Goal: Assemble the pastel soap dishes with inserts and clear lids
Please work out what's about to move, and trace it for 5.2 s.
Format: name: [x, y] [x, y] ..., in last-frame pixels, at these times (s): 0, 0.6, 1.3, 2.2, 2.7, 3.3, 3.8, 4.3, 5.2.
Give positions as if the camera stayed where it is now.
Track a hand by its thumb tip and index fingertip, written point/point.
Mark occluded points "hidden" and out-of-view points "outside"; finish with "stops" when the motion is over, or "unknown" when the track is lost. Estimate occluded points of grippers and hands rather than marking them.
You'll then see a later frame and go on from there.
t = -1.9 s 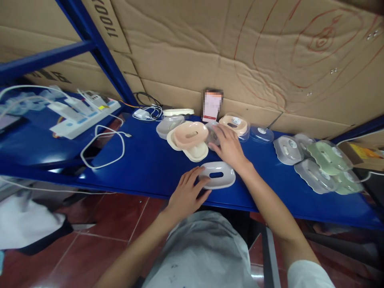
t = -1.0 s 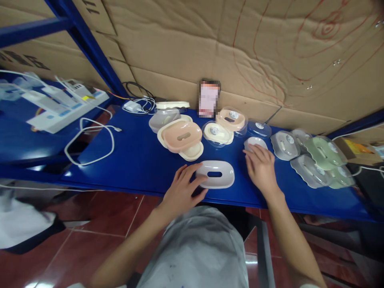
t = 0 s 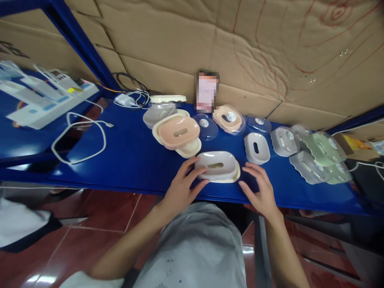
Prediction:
gray soap dish: [217, 166] [219, 173] [215, 182] [215, 180] [216, 181] [217, 185] [216, 183] [236, 179] [250, 159]
gray soap dish: [257, 149] [257, 149] [257, 149] [257, 149] [257, 149] [242, 164] [213, 147] [215, 146] [216, 162]
cream soap dish insert: [224, 175] [219, 173] [215, 182] hidden hidden hidden hidden hidden hidden
cream soap dish insert: [189, 147] [189, 147] [189, 147] [189, 147] [189, 147] [189, 147] [189, 147] [185, 150] [191, 174]
clear lid with sticker: [205, 127] [205, 127] [233, 152] [215, 177] [216, 178] [218, 183] [217, 181] [237, 177] [251, 157]
left hand: [205, 180]/[208, 170] [210, 186]/[213, 178] [203, 193]/[206, 185] [205, 192]/[208, 173] [204, 192]/[208, 177] [205, 198]/[208, 183] [205, 195]/[207, 181] [181, 165]/[188, 157] [194, 188]/[198, 166]
right hand: [239, 183]/[240, 168] [234, 175]/[226, 163] [236, 166]/[242, 160] [222, 197]/[227, 182] [222, 198]/[224, 186] [246, 177]/[245, 167] [231, 167]/[225, 151] [242, 193]/[245, 175] [225, 184]/[217, 176]

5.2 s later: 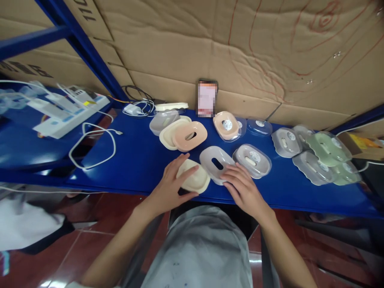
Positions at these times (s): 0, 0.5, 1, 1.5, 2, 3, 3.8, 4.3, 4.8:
gray soap dish: [252, 162] [252, 162] [252, 162] [252, 162] [252, 162] [252, 162] [255, 157] [277, 151] [282, 152]
gray soap dish: [217, 164] [195, 177] [195, 176] [195, 179] [194, 182] [195, 180] [228, 164] [251, 154] [255, 146]
peach soap dish: [226, 125] [226, 125] [226, 125] [226, 125] [226, 125] [226, 125] [226, 125] [231, 121] [217, 155]
clear lid with sticker: [253, 159] [253, 159] [253, 159] [253, 159] [253, 159] [253, 159] [256, 155] [277, 149] [283, 149]
clear lid with sticker: [227, 126] [227, 126] [227, 126] [221, 135] [194, 179] [196, 177] [230, 161] [252, 151] [255, 143]
left hand: [196, 191]/[200, 168] [191, 192]/[198, 169] [190, 190]/[195, 171] [187, 190]/[188, 164] [190, 194]/[187, 162] [191, 191]/[188, 162] [197, 181]/[202, 162] [234, 141]/[242, 130] [226, 174]/[234, 163]
right hand: [226, 185]/[218, 178] [204, 199]/[196, 185] [238, 135]/[242, 125] [222, 153]/[226, 132] [207, 196]/[195, 178] [199, 195]/[193, 174] [228, 178]/[230, 159] [249, 165]/[255, 149] [245, 152]/[238, 141]

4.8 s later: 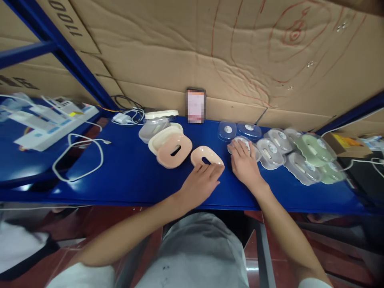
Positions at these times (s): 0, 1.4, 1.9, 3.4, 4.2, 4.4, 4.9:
peach soap dish: [206, 160] [229, 161] [216, 163] [197, 179] [198, 182] [199, 181] [207, 158]
peach soap dish: [175, 150] [175, 150] [175, 150] [175, 150] [175, 150] [175, 150] [138, 171]
cream soap dish insert: [161, 141] [187, 146] [201, 170] [195, 181] hidden hidden hidden
clear lid with sticker: [227, 131] [227, 131] [227, 131] [210, 149] [199, 180] [199, 180] [207, 157]
left hand: [216, 179]/[224, 168] [193, 172]/[192, 166] [177, 176]/[183, 171] [183, 192]/[183, 185] [186, 196]/[184, 171] [186, 196]/[183, 171] [152, 181]/[149, 169]
right hand: [235, 156]/[228, 146] [231, 176]/[228, 167] [221, 177]/[214, 169] [208, 157]/[212, 150] [204, 197]/[191, 194] [206, 198]/[190, 195] [202, 175]/[196, 160]

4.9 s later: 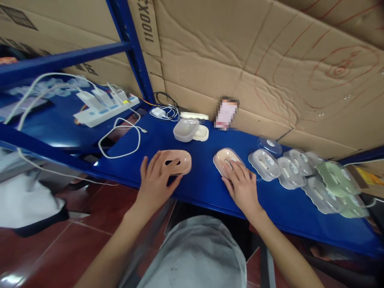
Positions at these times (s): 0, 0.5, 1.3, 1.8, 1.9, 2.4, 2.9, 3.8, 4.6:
gray soap dish: [186, 130] [186, 130] [186, 130] [186, 130] [188, 130] [168, 150] stops
peach soap dish: [229, 164] [210, 152] stops
peach soap dish: [173, 162] [185, 167] [206, 188] [219, 183] [223, 184] [226, 181] [229, 182] [243, 190] [210, 192]
cream soap dish insert: [200, 133] [200, 133] [200, 133] [200, 133] [200, 133] [200, 133] [198, 134] [235, 201] [214, 193]
clear lid with sticker: [230, 163] [212, 150] stops
clear lid with sticker: [270, 146] [267, 145] [231, 159] [240, 163] [240, 163] [240, 163] [240, 163] [240, 163] [247, 180]
left hand: [180, 174]/[182, 163] [181, 180]/[186, 174] [198, 202]/[205, 197] [192, 154]/[195, 143] [188, 145]/[187, 135] [165, 163]/[161, 157] [192, 145]/[193, 144] [219, 208]/[226, 202] [199, 203]/[204, 196]
right hand: [224, 179]/[222, 163] [255, 140]/[260, 139] [232, 159]/[229, 151] [226, 206]/[221, 192] [228, 203]/[223, 191] [230, 199]/[227, 188] [234, 200]/[231, 188] [252, 211]/[248, 200] [245, 192]/[248, 177]

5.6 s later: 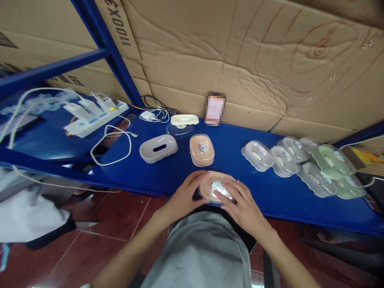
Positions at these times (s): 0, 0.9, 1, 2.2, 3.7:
gray soap dish: [158, 148] [158, 148] [158, 148] [168, 164] [236, 171]
peach soap dish: [217, 187] [220, 183] [220, 183] [229, 148] [229, 148]
clear lid with sticker: [218, 186] [220, 181] [219, 181] [229, 144] [229, 144]
clear lid with sticker: [181, 129] [181, 129] [181, 129] [181, 129] [166, 138]
left hand: [208, 199]/[209, 173] [209, 198]/[212, 176] [209, 198]/[211, 176] [167, 179]/[171, 170] [164, 153]/[161, 140]
right hand: [223, 203]/[214, 191] [214, 125]/[211, 114] [214, 123]/[212, 113] [208, 173]/[203, 161] [233, 183]/[231, 172]

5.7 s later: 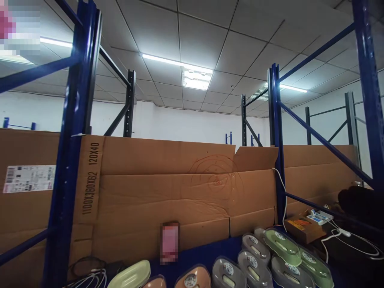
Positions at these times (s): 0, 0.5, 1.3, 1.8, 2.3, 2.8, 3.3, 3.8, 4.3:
cream soap dish insert: [130, 276] [130, 276] [130, 276] outside outside outside outside outside outside

